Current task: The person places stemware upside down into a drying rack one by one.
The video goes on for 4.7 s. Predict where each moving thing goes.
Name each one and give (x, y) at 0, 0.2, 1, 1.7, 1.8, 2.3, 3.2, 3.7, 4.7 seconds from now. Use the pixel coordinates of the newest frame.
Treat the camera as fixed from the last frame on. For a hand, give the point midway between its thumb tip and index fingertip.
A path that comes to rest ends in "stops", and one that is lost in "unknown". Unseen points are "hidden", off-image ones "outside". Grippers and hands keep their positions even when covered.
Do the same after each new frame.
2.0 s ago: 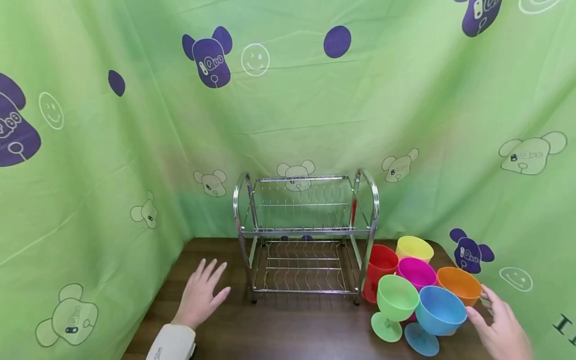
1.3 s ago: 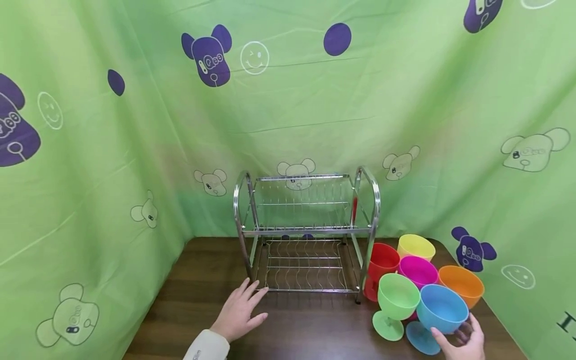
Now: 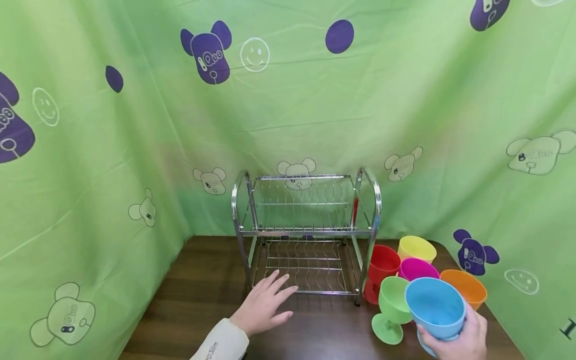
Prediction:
blue plastic goblet: (436, 314) (409, 303) (346, 304) (328, 301) (328, 298) (333, 287) (345, 283) (353, 236) (335, 191)
left hand: (310, 299) (312, 295) (342, 296) (335, 292) (330, 290) (325, 293) (335, 294) (279, 253) (258, 235)
right hand: (454, 314) (429, 303) (358, 301) (338, 300) (335, 297) (361, 293) (367, 278) (372, 233) (352, 188)

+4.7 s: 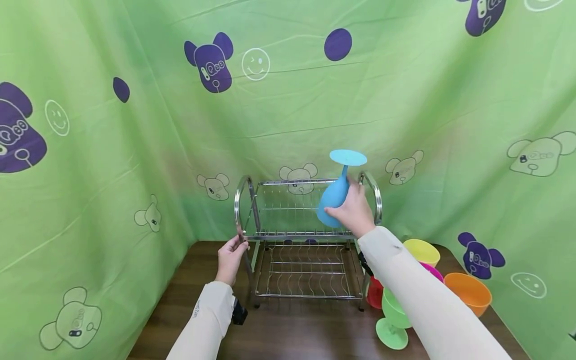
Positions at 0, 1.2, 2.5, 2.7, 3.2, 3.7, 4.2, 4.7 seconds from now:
left hand: (260, 239) (262, 241) (257, 245) (252, 247) (267, 269) (306, 297) (331, 335) (350, 354)
right hand: (352, 191) (355, 200) (350, 204) (346, 212) (356, 261) (411, 294) (435, 308) (417, 306)

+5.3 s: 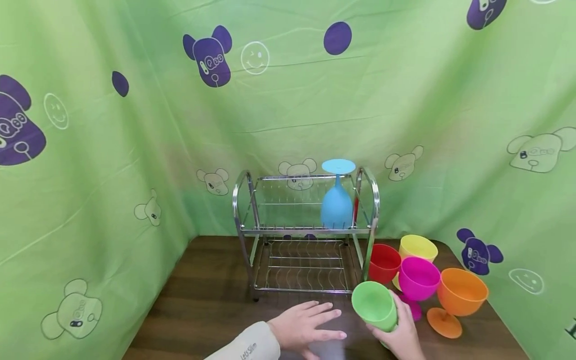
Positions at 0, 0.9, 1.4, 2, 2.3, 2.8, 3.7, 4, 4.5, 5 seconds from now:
green plastic goblet: (377, 309) (346, 322) (344, 292) (343, 287) (341, 284) (336, 278) (330, 213) (312, 188) (303, 190) (300, 196)
left hand: (346, 348) (351, 324) (336, 306) (332, 308) (333, 307) (329, 298) (241, 237) (248, 230) (264, 234) (264, 237)
right hand: (393, 309) (351, 318) (368, 293) (372, 280) (368, 279) (360, 275) (349, 214) (329, 188) (319, 189) (316, 194)

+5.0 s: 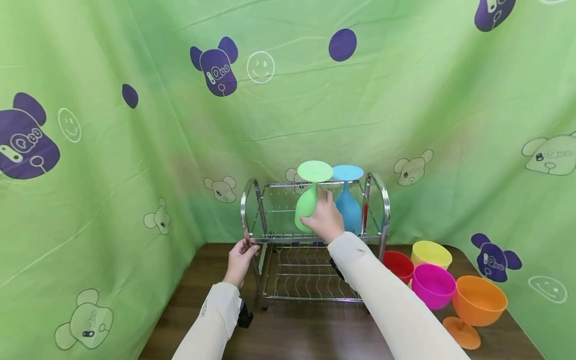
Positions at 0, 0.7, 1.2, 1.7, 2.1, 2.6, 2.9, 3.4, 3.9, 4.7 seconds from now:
orange plastic goblet: (476, 306) (476, 306) (476, 306) (476, 306) (476, 306) (476, 306) (476, 306) (476, 306) (475, 304) (457, 305)
left hand: (272, 244) (272, 244) (273, 249) (257, 255) (280, 276) (340, 297) (376, 324) (381, 342) (367, 335) (357, 326)
right hand: (323, 201) (323, 206) (323, 207) (341, 232) (390, 265) (470, 278) (524, 285) (508, 304) (471, 299) (471, 302)

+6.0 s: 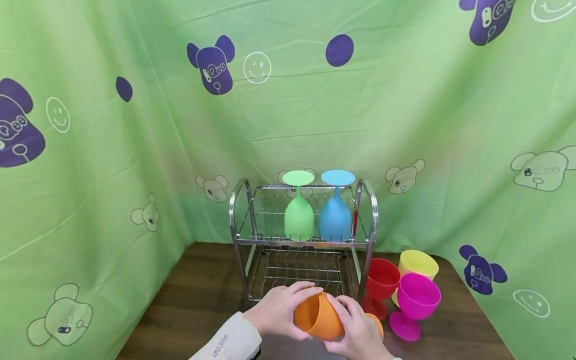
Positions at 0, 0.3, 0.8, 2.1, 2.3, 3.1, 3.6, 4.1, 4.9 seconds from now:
orange plastic goblet: (325, 317) (323, 312) (325, 290) (328, 258) (330, 238) (289, 196) (268, 200) (263, 203) (260, 210)
left hand: (332, 313) (329, 311) (320, 305) (279, 269) (257, 255) (258, 243) (257, 247) stops
right hand: (339, 316) (339, 312) (358, 291) (349, 256) (349, 237) (306, 193) (284, 197) (277, 201) (276, 208)

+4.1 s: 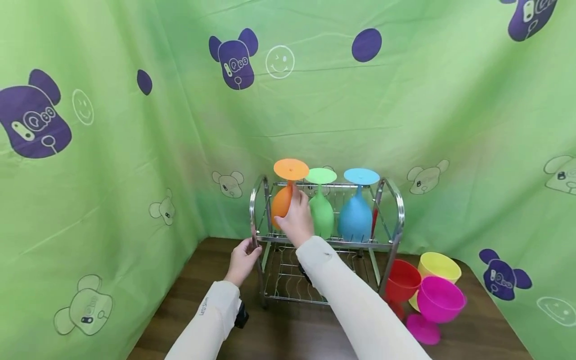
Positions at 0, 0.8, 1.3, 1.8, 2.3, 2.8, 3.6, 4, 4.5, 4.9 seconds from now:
magenta plastic goblet: (436, 307) (436, 307) (436, 307) (436, 307) (436, 307) (436, 307) (436, 307) (439, 307) (441, 307) (448, 315)
left hand: (275, 246) (275, 247) (275, 249) (264, 241) (267, 267) (266, 273) (318, 281) (333, 292) (343, 290) (367, 306)
right hand: (297, 200) (296, 206) (299, 207) (295, 208) (326, 257) (403, 290) (469, 315) (459, 312) (454, 307) (461, 317)

